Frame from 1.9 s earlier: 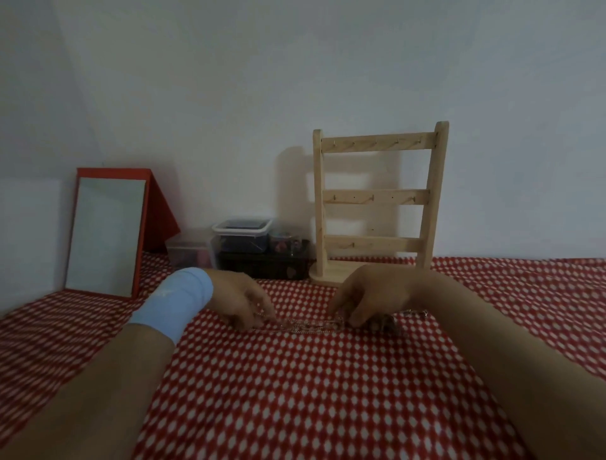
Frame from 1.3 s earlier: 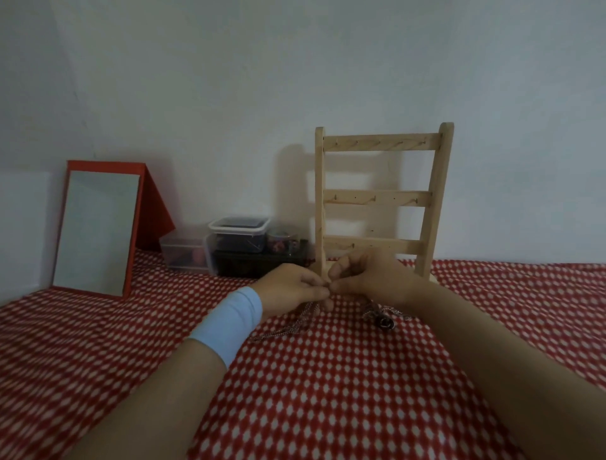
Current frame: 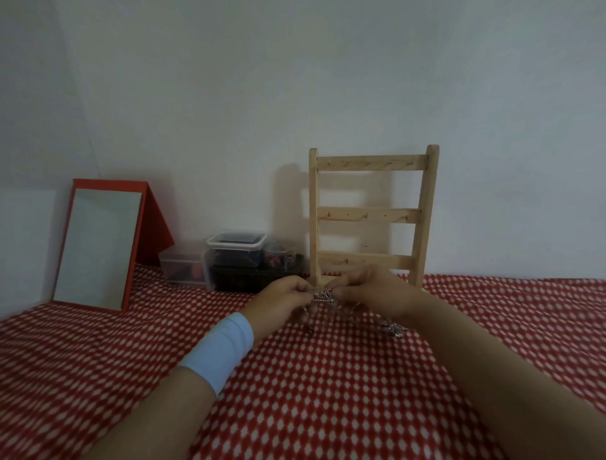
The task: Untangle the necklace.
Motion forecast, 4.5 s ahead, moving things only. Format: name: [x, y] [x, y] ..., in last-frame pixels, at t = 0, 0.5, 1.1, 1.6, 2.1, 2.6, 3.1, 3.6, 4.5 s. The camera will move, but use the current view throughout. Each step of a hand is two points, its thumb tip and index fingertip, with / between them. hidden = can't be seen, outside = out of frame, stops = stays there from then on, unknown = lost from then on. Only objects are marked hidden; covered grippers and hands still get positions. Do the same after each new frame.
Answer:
tangled silver chain necklace: [323, 298] [307, 340] [296, 323] [297, 309] [318, 333] [313, 310] [309, 305] [321, 286] [327, 284]
left hand: [311, 295]/[317, 300] [286, 325]/[297, 316] [304, 300]/[311, 313] [301, 273]/[309, 290] [272, 305]/[268, 302] [326, 295]/[328, 298] [319, 288]/[323, 285] [320, 284]/[327, 287] [322, 276]/[332, 273]
right hand: [336, 292]/[325, 296] [326, 328]/[320, 329] [326, 296]/[323, 313] [319, 299]/[314, 309] [334, 293]/[331, 312] [342, 277]/[350, 294] [324, 305]/[310, 285] [333, 276]/[329, 290] [333, 274]/[340, 294]

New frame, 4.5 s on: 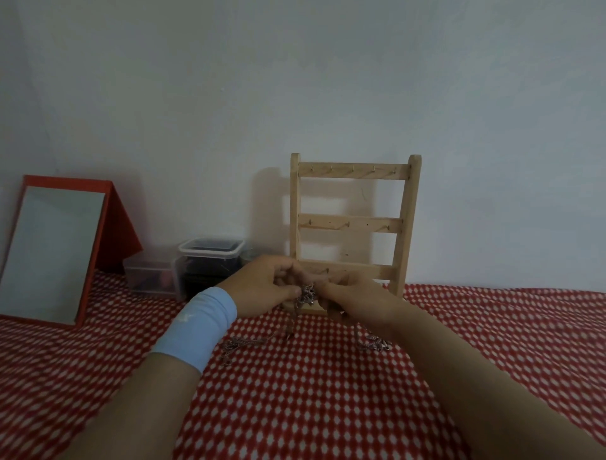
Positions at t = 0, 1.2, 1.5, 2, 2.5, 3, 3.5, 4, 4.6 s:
tangled silver chain necklace: [307, 296] [312, 303] [314, 304] [305, 315] [292, 344] [352, 340] [372, 336] [330, 306] [321, 299]
left hand: [302, 287]/[312, 283] [313, 289]/[322, 289] [312, 291]/[317, 288] [299, 308]/[310, 300] [289, 327]/[300, 328] [341, 325]/[354, 316] [382, 336]/[374, 323] [325, 317]/[338, 314] [344, 308]/[337, 326]
right hand: [313, 285]/[321, 306] [320, 293]/[318, 304] [328, 294]/[322, 301] [332, 284]/[331, 292] [349, 333]/[341, 325] [390, 358]/[354, 323] [385, 349]/[380, 326] [335, 265]/[343, 274] [357, 240]/[337, 252]

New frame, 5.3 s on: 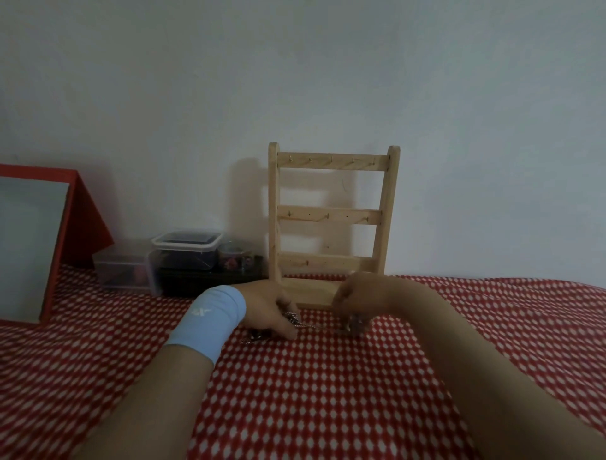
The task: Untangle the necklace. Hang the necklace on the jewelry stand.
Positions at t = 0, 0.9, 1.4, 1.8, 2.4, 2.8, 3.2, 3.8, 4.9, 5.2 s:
tangled silver chain necklace: [301, 323] [295, 302] [298, 289] [289, 302] [295, 294] [296, 299] [301, 296] [305, 302] [313, 299] [306, 308]
left hand: [301, 334]/[301, 324] [294, 296]/[302, 294] [301, 291]/[302, 277] [303, 282]/[301, 289] [288, 284]/[296, 282] [299, 275]/[299, 283] [292, 283]/[298, 291] [300, 286]/[300, 284] [298, 266]/[304, 275] [306, 268]/[311, 266]
right hand: [333, 308]/[332, 313] [301, 297]/[304, 299] [311, 283]/[306, 294] [296, 292]/[301, 299] [301, 279]/[303, 297] [309, 294]/[311, 305] [311, 290]/[309, 297] [305, 285]/[307, 292] [316, 282]/[315, 289] [306, 295]/[304, 296]

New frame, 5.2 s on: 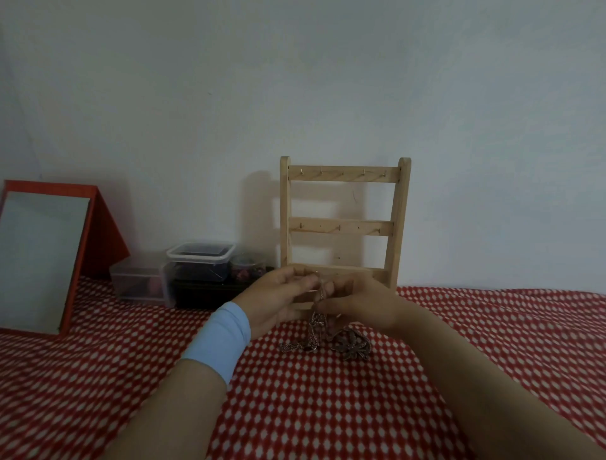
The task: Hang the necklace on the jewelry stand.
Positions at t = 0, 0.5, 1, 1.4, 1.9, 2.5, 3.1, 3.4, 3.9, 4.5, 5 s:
tangled silver chain necklace: [319, 321] [319, 311] [320, 318] [311, 312] [305, 322] [325, 310] [291, 310] [278, 323] [281, 326] [290, 321] [289, 323]
left hand: [319, 280]/[323, 279] [320, 294]/[321, 289] [315, 302]/[318, 302] [313, 290]/[321, 300] [318, 280]/[320, 308] [326, 295]/[327, 287] [293, 296]/[296, 297] [280, 314]/[284, 290] [287, 311]/[290, 303] [295, 308]/[297, 304] [274, 289]/[273, 299]
right hand: [319, 307]/[317, 309] [323, 295]/[317, 286] [316, 302]/[318, 289] [320, 301]/[318, 300] [315, 310]/[316, 310] [324, 273]/[317, 282] [302, 315]/[308, 333] [295, 306]/[291, 326] [291, 296]/[293, 316] [301, 303]/[300, 317] [302, 310]/[305, 327]

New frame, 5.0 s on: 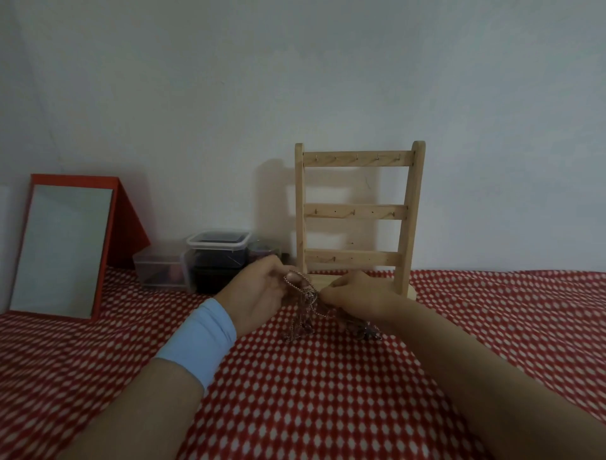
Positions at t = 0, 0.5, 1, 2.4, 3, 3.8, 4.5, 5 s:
tangled silver chain necklace: [309, 304] [305, 322] [306, 316] [311, 324] [308, 324] [311, 319] [314, 326] [308, 292]
left hand: [295, 271]/[295, 280] [292, 289]/[297, 293] [277, 236]/[287, 253] [320, 304]/[316, 284] [308, 278]/[307, 290] [300, 253]/[305, 267] [296, 253]/[298, 267] [327, 300]/[314, 283]
right hand: [320, 292]/[323, 308] [319, 297]/[326, 316] [317, 309]/[320, 314] [314, 298]/[310, 292] [315, 299]/[309, 294] [313, 289]/[318, 313] [311, 315]/[304, 320] [318, 273]/[308, 278]

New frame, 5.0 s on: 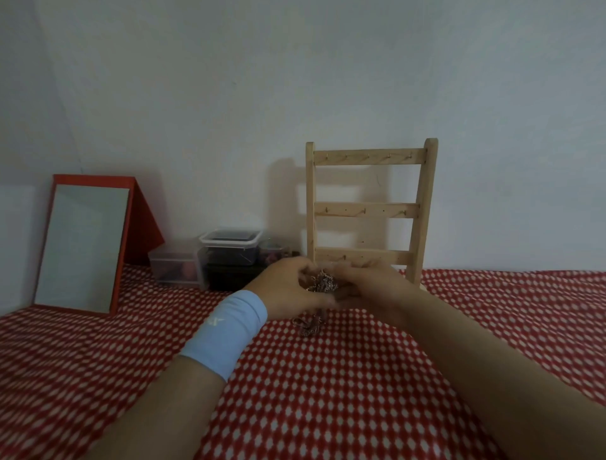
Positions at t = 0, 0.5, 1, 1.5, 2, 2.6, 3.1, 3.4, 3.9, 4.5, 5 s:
tangled silver chain necklace: [319, 290] [317, 288] [322, 293] [328, 293] [320, 291] [322, 304] [319, 305] [316, 306] [319, 307] [314, 313] [309, 311]
left hand: [338, 298]/[325, 281] [313, 288]/[319, 270] [324, 282]/[324, 274] [321, 287]/[325, 270] [314, 291]/[327, 277] [313, 275]/[322, 276] [316, 278]/[319, 279] [310, 279]/[316, 282] [312, 277]/[322, 281] [323, 278]/[324, 278] [319, 275]/[321, 284]
right hand: [328, 271]/[319, 276] [326, 280]/[326, 281] [332, 276]/[330, 283] [335, 278]/[323, 289] [334, 270]/[330, 279] [329, 277]/[325, 287] [330, 277]/[329, 284] [328, 280]/[322, 291] [329, 276]/[326, 273] [323, 279]/[318, 282] [323, 272]/[328, 268]

